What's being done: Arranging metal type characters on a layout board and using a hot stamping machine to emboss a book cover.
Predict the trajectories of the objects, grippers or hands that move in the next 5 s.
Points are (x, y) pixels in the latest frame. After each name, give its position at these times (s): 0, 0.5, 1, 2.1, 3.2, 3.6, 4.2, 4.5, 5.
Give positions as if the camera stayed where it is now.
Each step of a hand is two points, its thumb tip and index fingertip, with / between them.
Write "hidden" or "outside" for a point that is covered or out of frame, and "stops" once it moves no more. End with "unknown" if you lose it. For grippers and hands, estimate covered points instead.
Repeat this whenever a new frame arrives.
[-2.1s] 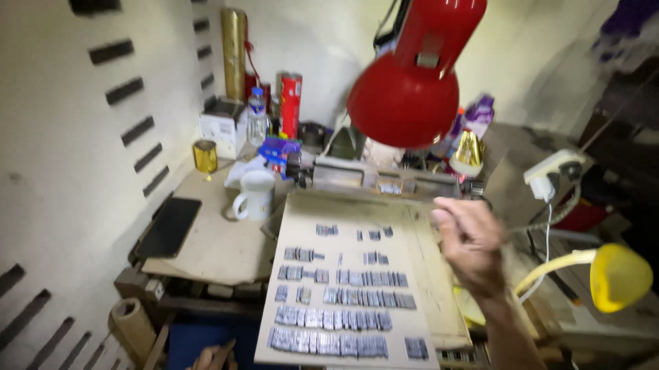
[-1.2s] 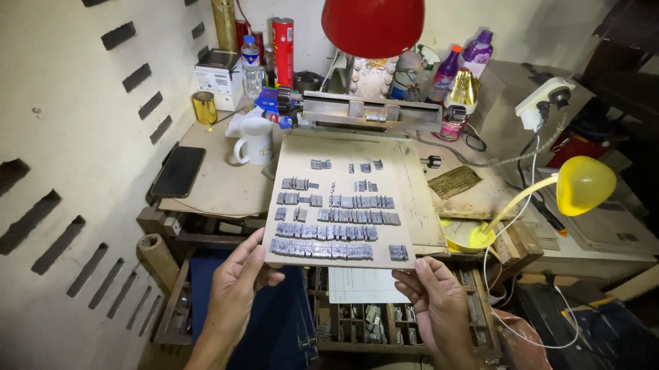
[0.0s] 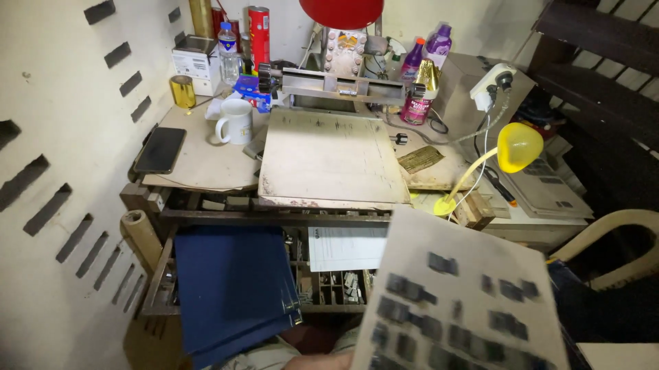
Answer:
beige layout board with rows of metal type: hidden hidden (354, 269) hidden hidden hidden (334, 241) stops
wooden type drawer with compartments: (293, 211) (293, 211) (293, 211) (293, 211) (311, 221) (299, 229) (295, 239) (289, 247) (289, 245)

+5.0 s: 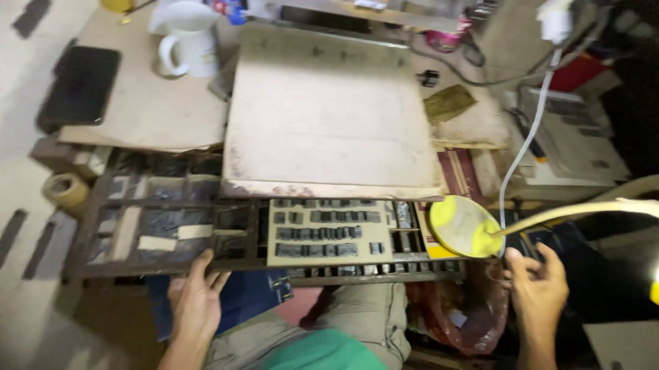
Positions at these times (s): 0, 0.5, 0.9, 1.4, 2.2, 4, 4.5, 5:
wooden type drawer with compartments: (273, 228) (275, 229) (268, 214) stops
yellow gooseneck desk lamp: (582, 208) (596, 209) (581, 176) (570, 178) (598, 179) (447, 215) stops
maroon and yellow book: (455, 190) (455, 190) (455, 190) (455, 190) (442, 186) (423, 227) stops
left hand: (212, 253)/(197, 255) (205, 261)/(201, 268) (221, 279)/(221, 274) (231, 287)/(233, 282) (444, 251)/(437, 227) (407, 266)/(418, 261) (238, 327)/(246, 324) (228, 319)/(230, 317)
right hand: (514, 253)/(536, 245) (499, 239)/(493, 238) (492, 209)/(486, 210) (493, 207)/(490, 206) (504, 199)/(497, 204) unknown

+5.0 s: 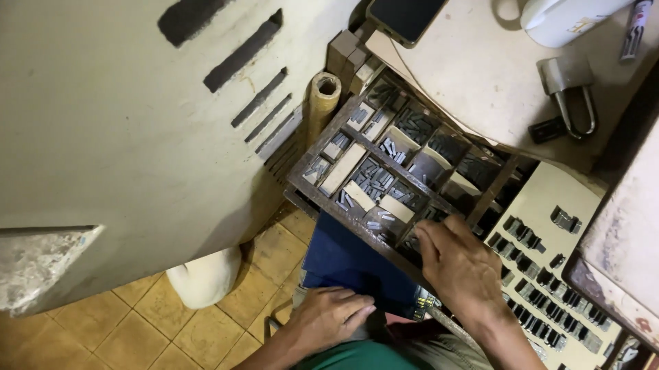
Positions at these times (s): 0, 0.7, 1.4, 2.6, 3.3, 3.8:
small metal type piece: hidden hidden hidden hidden (442, 274) (470, 311)
left hand: (371, 308)/(372, 305) (371, 301)/(373, 296) (371, 301)/(373, 295) (368, 306)/(370, 302) (390, 304)/(394, 294) (456, 307)/(488, 308)
right hand: (416, 234)/(415, 229) (404, 204)/(407, 217) (470, 295)/(464, 303) (455, 249)/(461, 282) (448, 277)/(444, 271) (473, 315)/(464, 298)

